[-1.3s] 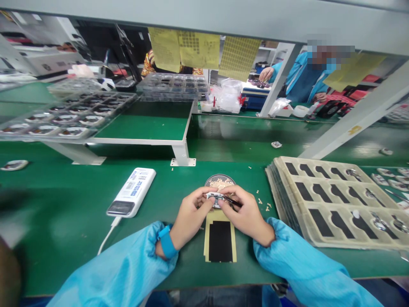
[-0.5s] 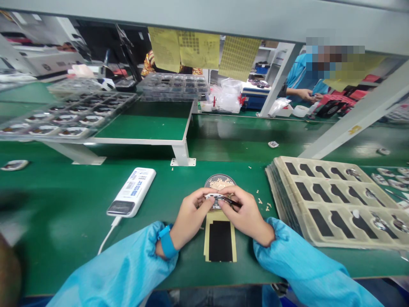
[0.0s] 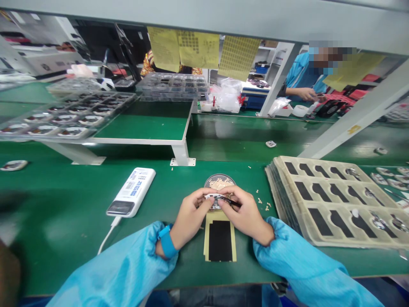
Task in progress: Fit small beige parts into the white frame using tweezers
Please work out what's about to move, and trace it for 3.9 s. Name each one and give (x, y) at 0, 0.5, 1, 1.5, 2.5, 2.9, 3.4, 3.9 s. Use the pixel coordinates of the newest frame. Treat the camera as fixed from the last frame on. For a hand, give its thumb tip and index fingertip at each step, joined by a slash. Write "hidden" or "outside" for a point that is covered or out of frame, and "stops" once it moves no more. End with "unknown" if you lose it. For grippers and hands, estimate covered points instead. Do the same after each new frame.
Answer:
white plastic frame: (214, 199) (214, 201) (214, 201) (215, 202) (214, 201) (214, 201) (213, 198) (212, 175)
left hand: (215, 196)/(218, 193) (216, 197)/(218, 194) (216, 197)/(218, 194) (218, 200)/(219, 193) (217, 199)/(217, 192) (217, 200)/(216, 192) (213, 196)/(215, 189) (213, 172)/(213, 166)
right hand: (221, 201)/(219, 194) (221, 200)/(217, 193) (221, 199)/(218, 193) (222, 197)/(218, 194) (223, 197)/(219, 193) (224, 198)/(219, 193) (224, 196)/(219, 189) (229, 199)/(223, 205)

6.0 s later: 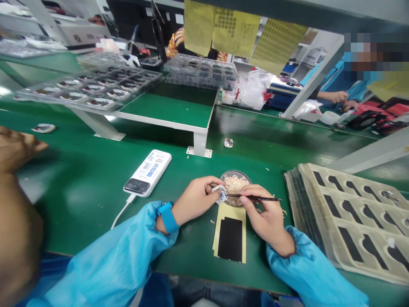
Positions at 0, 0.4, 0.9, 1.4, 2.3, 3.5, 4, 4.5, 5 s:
white plastic frame: (219, 194) (219, 193) (219, 193) (214, 188) (221, 209) stops
black tweezers: (253, 198) (255, 198) (252, 199) (249, 200) (245, 202) (250, 199) (251, 200) (250, 201) (253, 206)
left hand: (223, 191)/(225, 186) (221, 190)/(224, 186) (221, 190)/(225, 185) (219, 184)/(221, 181) (224, 208)/(229, 205) (222, 208)/(228, 205) (220, 207)/(225, 202) (221, 207)/(225, 202) (224, 206)/(227, 200)
right hand: (243, 199)/(241, 195) (243, 199)/(242, 196) (242, 199)/(240, 197) (240, 200)/(238, 201) (236, 206)/(234, 205) (239, 204)/(238, 203) (238, 205)/(237, 202) (238, 205)/(236, 202) (240, 208)/(237, 205)

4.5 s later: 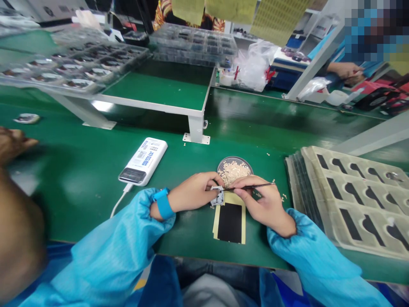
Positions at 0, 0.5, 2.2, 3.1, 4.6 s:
white plastic frame: (217, 197) (218, 194) (227, 187) (224, 194) (229, 179)
black tweezers: (249, 186) (252, 191) outside (252, 178) (251, 177)
small dark circuit board: hidden hidden (391, 200) (236, 184) (229, 178)
left hand: (219, 193)/(223, 188) (222, 192)/(225, 186) (230, 178)/(233, 178) (235, 185)/(229, 191) (233, 187)/(233, 169)
right hand: (237, 191)/(234, 188) (238, 194)/(235, 190) (388, 199)/(387, 195) (241, 181)/(239, 179) (237, 180)/(238, 192)

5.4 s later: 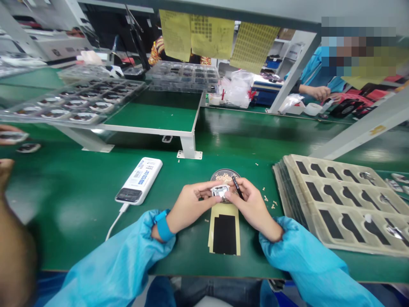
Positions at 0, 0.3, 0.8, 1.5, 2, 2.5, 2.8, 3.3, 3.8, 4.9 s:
black tweezers: (238, 188) (239, 189) (236, 191) (237, 190) (236, 183) (242, 190) (241, 193) (237, 197) (238, 189) (245, 188)
left hand: (222, 199)/(223, 182) (224, 199)/(224, 183) (225, 199)/(227, 186) (224, 197)/(230, 191) (224, 193)/(226, 188) (219, 195)/(225, 189) (218, 196)/(226, 190) (218, 197)/(225, 190) (218, 193)/(222, 190) (220, 192)/(222, 188)
right hand: (225, 193)/(229, 189) (226, 193)/(227, 187) (221, 194)/(223, 193) (222, 195)/(227, 197) (220, 191)/(228, 194) (230, 190)/(229, 188) (229, 194)/(228, 193) (226, 198)/(224, 196) (230, 189)/(230, 191) (232, 189)/(230, 187)

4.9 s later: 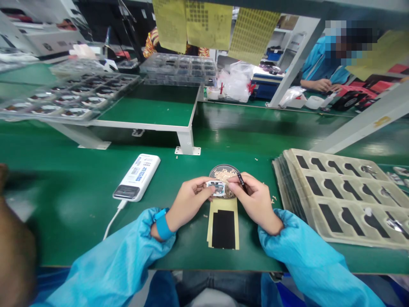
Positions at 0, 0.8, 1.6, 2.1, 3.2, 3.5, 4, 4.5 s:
black tweezers: (243, 183) (241, 189) (240, 191) (239, 190) (239, 191) stops
left hand: (218, 188)/(220, 184) (218, 188)/(220, 184) (217, 188)/(222, 182) (221, 188)/(222, 185) (221, 189)/(223, 184) (221, 189)/(223, 184) (222, 190)/(223, 187) (219, 197)/(221, 189)
right hand: (230, 184)/(228, 182) (230, 186)/(231, 187) (229, 189)/(231, 188) (228, 190)/(230, 185) (228, 190)/(224, 182) (228, 190)/(224, 182) (227, 190)/(224, 185) (225, 195)/(227, 189)

